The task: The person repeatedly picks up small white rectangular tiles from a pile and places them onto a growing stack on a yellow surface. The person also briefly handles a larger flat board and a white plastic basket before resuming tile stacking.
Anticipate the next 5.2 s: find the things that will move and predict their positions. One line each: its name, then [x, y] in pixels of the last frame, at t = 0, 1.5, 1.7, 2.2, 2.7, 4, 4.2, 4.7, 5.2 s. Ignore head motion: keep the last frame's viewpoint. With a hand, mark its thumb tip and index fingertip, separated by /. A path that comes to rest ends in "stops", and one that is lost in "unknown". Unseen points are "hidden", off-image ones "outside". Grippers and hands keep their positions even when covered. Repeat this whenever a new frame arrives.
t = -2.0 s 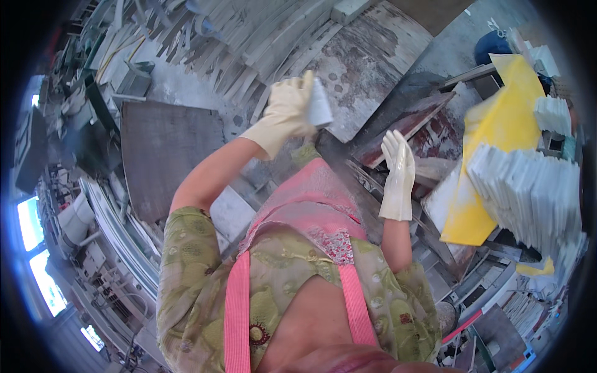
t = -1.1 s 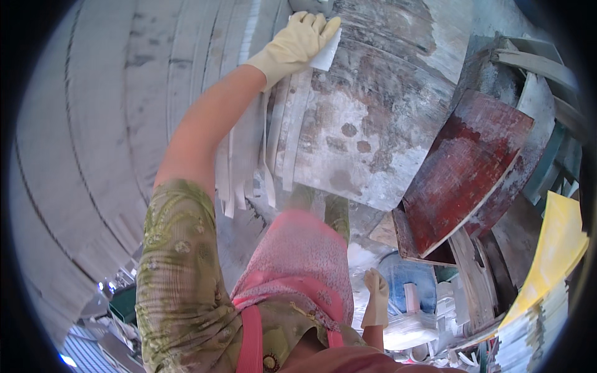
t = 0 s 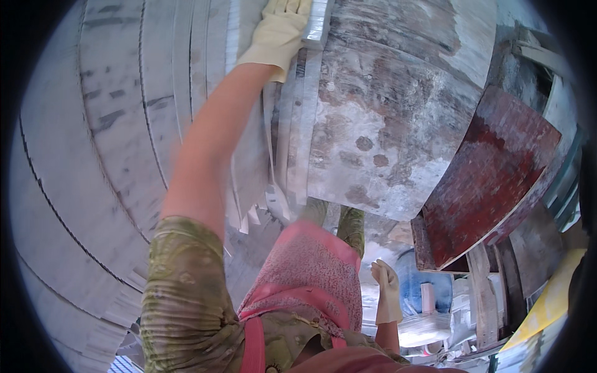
small bunch of white tiles: [316, 21] [307, 34] [307, 33] [307, 35] [302, 35] hidden hidden hidden hidden
left hand: [295, 25]/outside [296, 131]/[291, 118] [291, 145]/[288, 133] [290, 145]/[290, 132] [290, 147]/[290, 136] [406, 365]/[422, 351] [432, 362]/[436, 356] [490, 352]/[484, 350] [515, 336]/[519, 333]
right hand: [383, 266]/[379, 261] [349, 20]/[350, 22] [345, 33]/[348, 30] [332, 30]/[345, 17] [313, 36]/[328, 19] [412, 367]/[406, 355] [429, 354]/[420, 350] [462, 340]/[458, 335] [456, 309]/[454, 305]

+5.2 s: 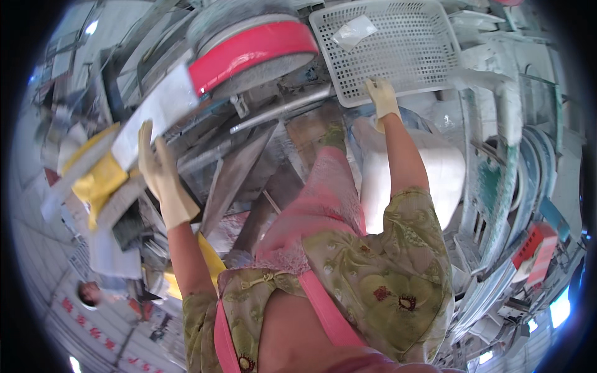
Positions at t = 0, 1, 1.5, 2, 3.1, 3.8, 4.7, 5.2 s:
white square tile: [354, 31] [355, 28] [383, 57] [174, 223] [217, 333] [233, 333] [263, 332] [261, 335]
white square tile: hidden hidden [191, 115] [178, 230] [220, 329] [236, 328] [265, 325] [263, 329]
left hand: [159, 141]/[151, 126] [146, 158]/[131, 155] [189, 129]/[176, 116] [171, 252]/[176, 219] [225, 337]/[216, 321] [239, 328]/[233, 322] [273, 327]/[267, 322] [264, 333]/[262, 321]
right hand: [365, 80]/[367, 81] [358, 38]/[368, 18] [377, 59]/[386, 53] [209, 232]/[141, 210] [222, 312]/[205, 339] [229, 314]/[215, 340] [266, 330]/[248, 330] [262, 316]/[245, 341]

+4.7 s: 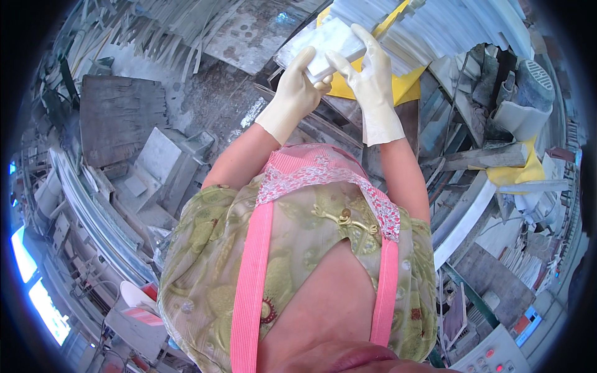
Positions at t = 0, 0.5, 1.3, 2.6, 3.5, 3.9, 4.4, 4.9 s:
white square tile: [330, 47] [341, 55] hidden hidden [514, 17] [513, 16] [509, 11] [500, 5]
white square tile: [327, 52] [335, 59] [336, 55] [323, 34] [333, 49] [336, 52] [340, 54] [342, 55]
left hand: [308, 48]/[320, 46] [334, 58]/[336, 61] [321, 39]/[329, 53] [307, 37]/[323, 31] [313, 48]/[325, 50] [315, 50]/[328, 50] [319, 53]/[333, 55] [322, 54]/[338, 56]
right hand: [327, 55]/[353, 29] [348, 90]/[365, 25] unknown

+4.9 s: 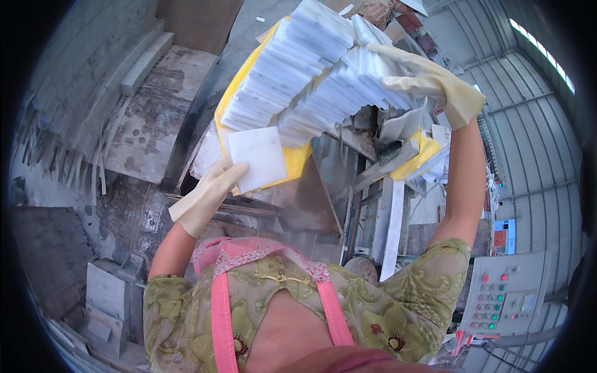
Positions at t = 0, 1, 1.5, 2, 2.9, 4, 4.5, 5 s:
white square tile: [378, 63] [398, 57] hidden hidden hidden hidden hidden hidden
white square tile: [257, 159] [260, 161] [264, 156] [296, 161] [333, 211] [381, 231] [359, 198] [323, 180]
white square tile: hidden hidden hidden hidden [374, 290] [383, 235] [361, 201] [327, 182]
left hand: [245, 166]/[251, 157] [248, 165]/[258, 165] [248, 159]/[261, 163] [273, 159]/[289, 169] [332, 201]/[325, 209] [337, 196]/[337, 192] [364, 201]/[352, 203] [330, 179]/[322, 180]
right hand: [388, 91]/[371, 51] [396, 78]/[394, 31] [357, 31]/[358, 16] [332, 168]/[338, 112] [359, 291]/[387, 286] [363, 242]/[400, 223] [342, 213]/[377, 182] [309, 199]/[337, 157]

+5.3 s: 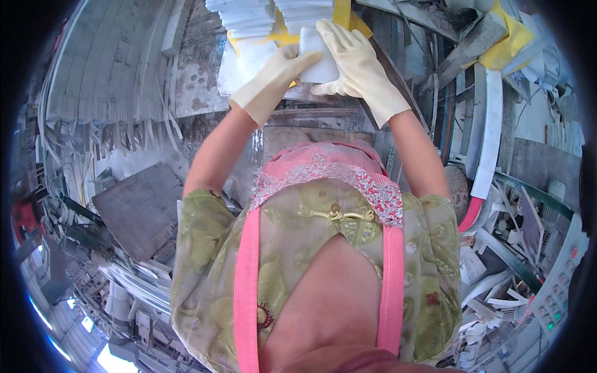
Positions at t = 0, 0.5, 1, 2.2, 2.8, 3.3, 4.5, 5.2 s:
white square tile: [317, 56] [314, 55] [321, 56] [287, 52] [284, 45] [287, 47] [304, 54] [309, 49]
white square tile: hidden hidden hidden hidden hidden [479, 190] [412, 74] [323, 55]
left hand: [321, 56]/[318, 59] [300, 52]/[305, 51] [300, 53]/[312, 48] [290, 45]/[276, 47] [288, 31]/[279, 37] [289, 35]/[277, 40] [305, 46]/[300, 52] [325, 42]/[304, 52]
right hand: [317, 87]/[320, 22] [334, 76]/[347, 27] [338, 40]/[336, 20] [454, 210]/[477, 204] [474, 215]/[485, 209] [469, 202]/[483, 189] [420, 80]/[417, 75] [301, 75]/[325, 40]

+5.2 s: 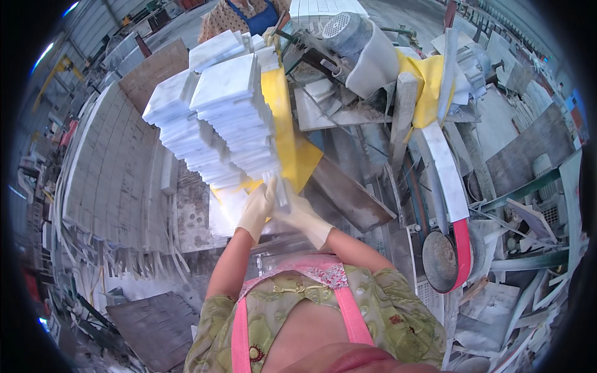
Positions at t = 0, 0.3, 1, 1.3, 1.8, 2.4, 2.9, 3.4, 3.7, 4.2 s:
white square tile: hidden hidden hidden hidden hidden hidden [453, 200] [449, 182] [430, 185] [291, 179]
left hand: [279, 181]/[269, 191] [284, 187]/[262, 187] [269, 187]/[251, 184] [267, 187]/[248, 177] [268, 185]/[240, 172] [270, 186]/[243, 173] [269, 185]/[242, 172] [273, 187]/[256, 187] [278, 184]/[262, 175] [281, 180]/[271, 189]
right hand: [268, 213]/[281, 178] [279, 216]/[275, 182] [454, 238]/[465, 228] [451, 229]/[463, 212] [457, 231]/[461, 211] [446, 239]/[457, 213] [451, 219]/[456, 200] [446, 204]/[453, 184] [435, 177]/[434, 178] [276, 191]/[287, 176]

